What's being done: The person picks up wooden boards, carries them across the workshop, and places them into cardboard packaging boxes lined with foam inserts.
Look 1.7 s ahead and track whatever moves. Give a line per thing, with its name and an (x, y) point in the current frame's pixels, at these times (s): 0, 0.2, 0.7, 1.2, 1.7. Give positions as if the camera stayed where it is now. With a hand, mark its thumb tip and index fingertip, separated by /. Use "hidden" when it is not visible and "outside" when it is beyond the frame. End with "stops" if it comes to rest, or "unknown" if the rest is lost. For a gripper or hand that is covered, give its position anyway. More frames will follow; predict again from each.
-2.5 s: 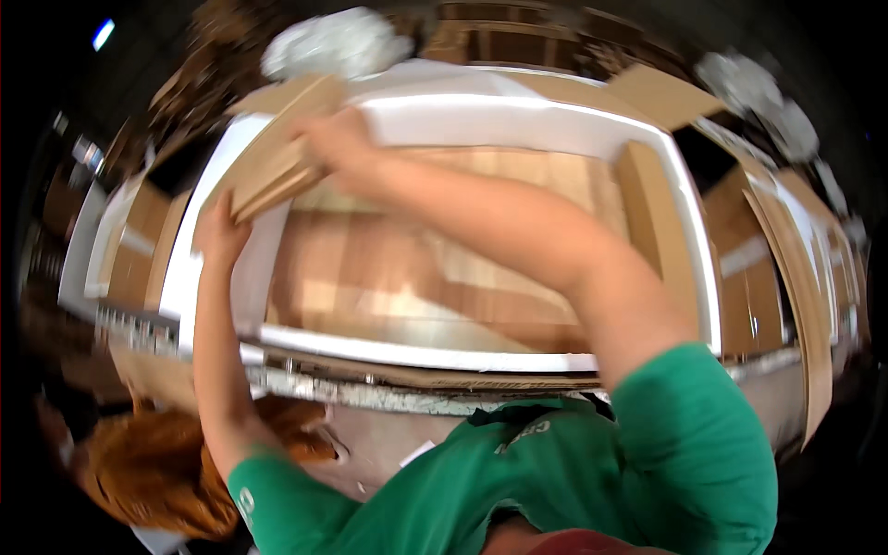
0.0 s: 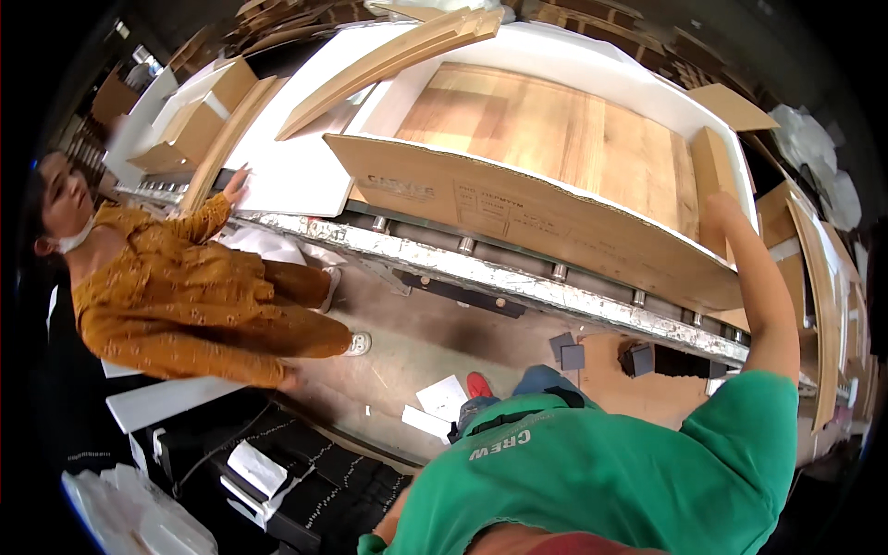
left hand: (437, 468)/(435, 453) (431, 464)/(428, 453) (436, 445)/(433, 435) (447, 433)/(442, 425) (449, 430)/(442, 424)
right hand: (711, 220)/(713, 215) (648, 195)/(649, 187) (613, 159)/(611, 148) (602, 157)/(600, 143) (603, 153)/(601, 139)

